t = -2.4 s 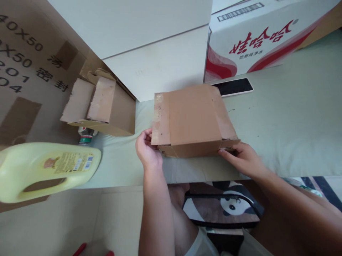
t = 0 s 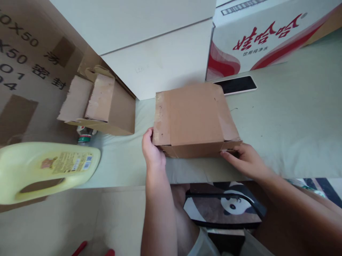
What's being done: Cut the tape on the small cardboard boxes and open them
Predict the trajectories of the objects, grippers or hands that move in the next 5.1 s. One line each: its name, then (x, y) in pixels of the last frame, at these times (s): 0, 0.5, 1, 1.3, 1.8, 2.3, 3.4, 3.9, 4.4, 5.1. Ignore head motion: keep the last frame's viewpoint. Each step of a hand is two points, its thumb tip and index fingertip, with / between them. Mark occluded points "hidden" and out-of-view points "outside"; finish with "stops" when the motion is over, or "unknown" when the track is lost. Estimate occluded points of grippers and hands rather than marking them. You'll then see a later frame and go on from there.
left hand: (150, 129)/(156, 131) (151, 129)/(155, 134) (151, 129)/(155, 135) (152, 129)/(154, 135) (152, 129)/(155, 134) (152, 129)/(154, 134) (152, 130)/(155, 135) (152, 130)/(154, 135) (132, 141)/(135, 142) (98, 121)/(83, 104)
right hand: (221, 151)/(219, 155) (221, 152)/(222, 157) (220, 152)/(223, 159) (221, 152)/(224, 159) (221, 153)/(222, 158) (221, 153)/(224, 160) (221, 153)/(222, 159) (220, 152)/(222, 158) (216, 153)/(220, 159) (219, 153)/(214, 154)

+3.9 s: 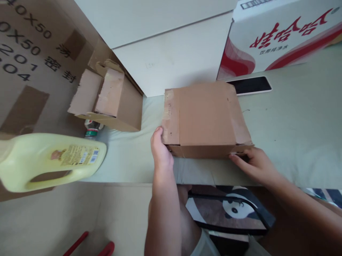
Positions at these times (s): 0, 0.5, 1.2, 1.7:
small brown cardboard box: (204, 120) (201, 119) (202, 120) (202, 113)
small cardboard box with serrated flaps: (111, 100) (111, 100) (116, 99) (113, 109)
left hand: (161, 128)/(163, 132) (140, 137)/(143, 138) (107, 115)/(93, 97) (111, 126)/(109, 122)
right hand: (230, 154)/(231, 160) (226, 154)/(229, 161) (229, 155)/(223, 155) (230, 140)/(234, 136)

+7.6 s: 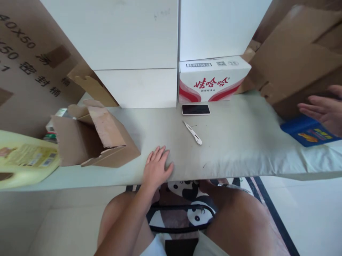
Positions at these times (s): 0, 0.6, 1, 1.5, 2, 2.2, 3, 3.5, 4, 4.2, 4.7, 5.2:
small cardboard box with serrated flaps: (96, 139) (96, 139) (96, 139) (110, 138) (136, 150) (142, 150) (151, 140) (167, 132) (150, 152) (152, 154) (156, 151) (163, 149)
white utility knife: (193, 133) (193, 133) (193, 133) (193, 133) (193, 133) (193, 133) (193, 133) (193, 133) (193, 133) (193, 133) (189, 137) (185, 163)
left hand: (170, 164)/(168, 153) (1, 194)/(23, 188) (38, 166)/(52, 164) (59, 151)/(73, 142) (68, 152)/(111, 142) (91, 147)/(113, 136) unknown
right hand: (295, 103)/(302, 95) (160, 144)/(160, 132) (123, 155)/(111, 148) (135, 151)/(130, 140) (167, 152)/(168, 128) (167, 150)/(172, 130) (184, 153)/(176, 141) (188, 158)/(186, 144) (174, 172)/(167, 162) (192, 148)/(189, 141) (196, 143)/(193, 139) (196, 168)/(191, 169)

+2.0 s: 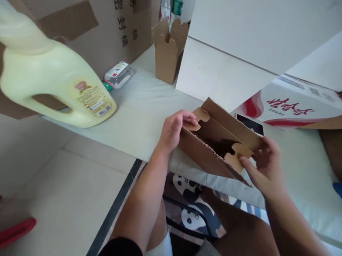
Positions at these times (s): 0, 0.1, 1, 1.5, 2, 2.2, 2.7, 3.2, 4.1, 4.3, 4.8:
small cardboard box with serrated flaps: (219, 142) (223, 145) (222, 136) (234, 135) (212, 147) (200, 148) (206, 146) (216, 148) (214, 148) stops
white utility knife: (249, 146) (249, 146) (249, 146) (249, 146) (249, 146) (249, 146) (248, 149) (281, 185) (281, 191) (289, 194) (315, 213)
left hand: (176, 115)/(195, 121) (196, 121)/(196, 115) unknown
right hand: (241, 157)/(262, 136) (242, 156)/(260, 139) (262, 168)/(245, 149) (267, 176)/(276, 161) (254, 185)/(253, 172) (263, 165)/(262, 157) (256, 159)/(248, 153) (292, 195)/(287, 194) (277, 196)/(281, 197) (278, 192)/(278, 192) (300, 214)/(294, 208)

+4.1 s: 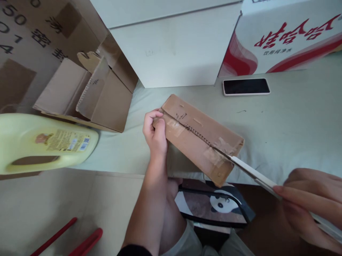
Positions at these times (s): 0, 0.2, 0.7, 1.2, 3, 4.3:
small cardboard box with serrated flaps: (199, 139) (199, 136) (202, 138) (197, 140) (204, 144) (207, 147)
white utility knife: (273, 187) (278, 196) (325, 229) (322, 203) (310, 194) (274, 146)
left hand: (161, 120)/(162, 118) (161, 119)/(161, 118) (166, 119)/(165, 118) (157, 117)/(161, 110) (166, 113)/(167, 123) (167, 113)/(169, 122)
right hand: (273, 191)/(274, 195) (270, 187)/(264, 192) (299, 223)/(288, 215) (310, 194)/(294, 195) (301, 186)/(287, 187) (273, 148)/(266, 145)

